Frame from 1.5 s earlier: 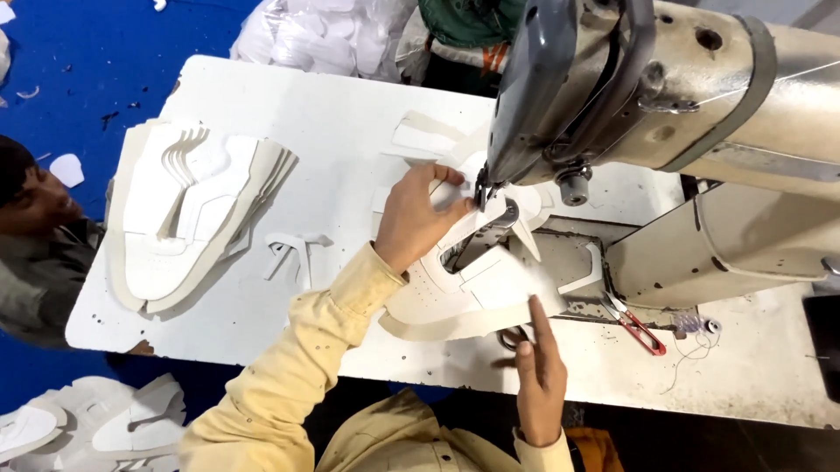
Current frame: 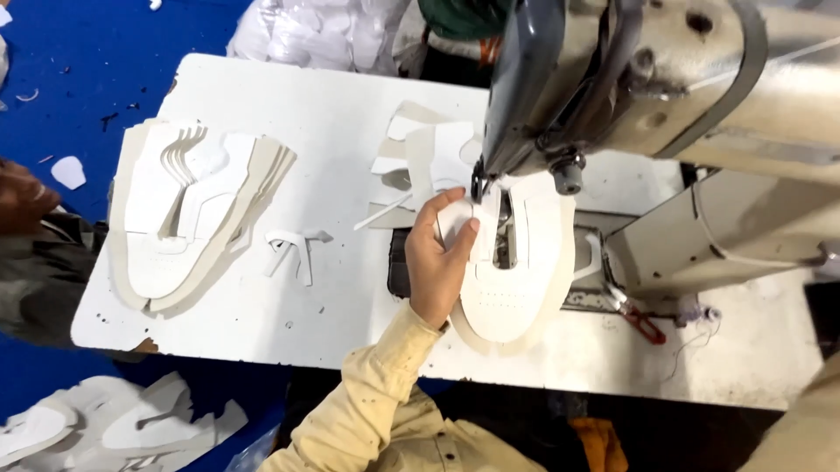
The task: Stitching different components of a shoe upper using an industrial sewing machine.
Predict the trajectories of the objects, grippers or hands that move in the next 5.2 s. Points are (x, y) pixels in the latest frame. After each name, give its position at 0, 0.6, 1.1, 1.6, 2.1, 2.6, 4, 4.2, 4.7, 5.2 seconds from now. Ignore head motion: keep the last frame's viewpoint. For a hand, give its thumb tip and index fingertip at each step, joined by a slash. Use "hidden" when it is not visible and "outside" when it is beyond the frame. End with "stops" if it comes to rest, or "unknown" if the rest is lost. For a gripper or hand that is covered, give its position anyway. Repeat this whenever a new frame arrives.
white shoe upper with beige edge: (514, 260) (484, 246) (484, 246) (484, 246) (485, 256) (495, 249) (497, 233) (493, 225) (495, 204) (499, 203)
white shoe upper with beige edge: (423, 157) (389, 157) (302, 131) (304, 155) (164, 211) stops
black scissors: hidden hidden (437, 304) (417, 295) hidden hidden (440, 319) stops
left hand: (472, 221)/(458, 192) (388, 163)/(397, 173) (360, 186)/(348, 184) (332, 162)/(320, 154) (445, 208)/(417, 163) (459, 221)/(447, 190) (462, 230)/(452, 194) (464, 217)/(451, 182) (460, 197)/(451, 156) (463, 202)/(449, 160)

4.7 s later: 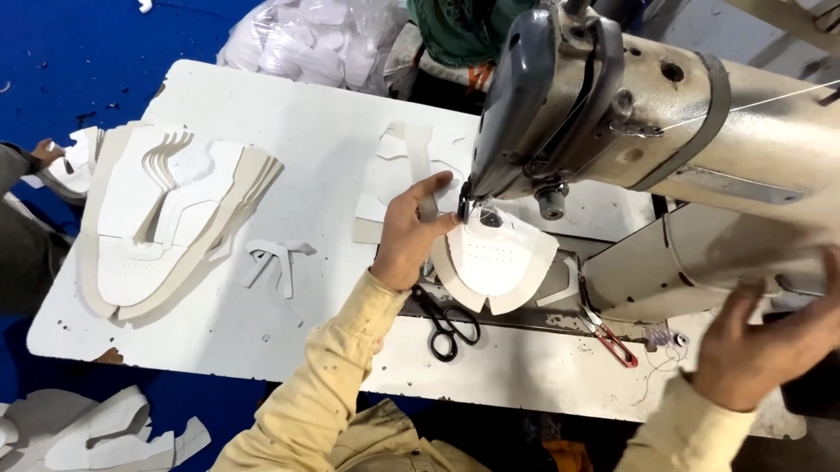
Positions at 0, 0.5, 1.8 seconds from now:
white shoe upper with beige edge: (492, 226) (495, 225) (447, 242)
left hand: (460, 217)/(452, 179) (463, 222)/(449, 182) (407, 286)/(423, 273)
right hand: (730, 286)/(793, 260) (736, 303)/(820, 280) (707, 322)/(764, 291)

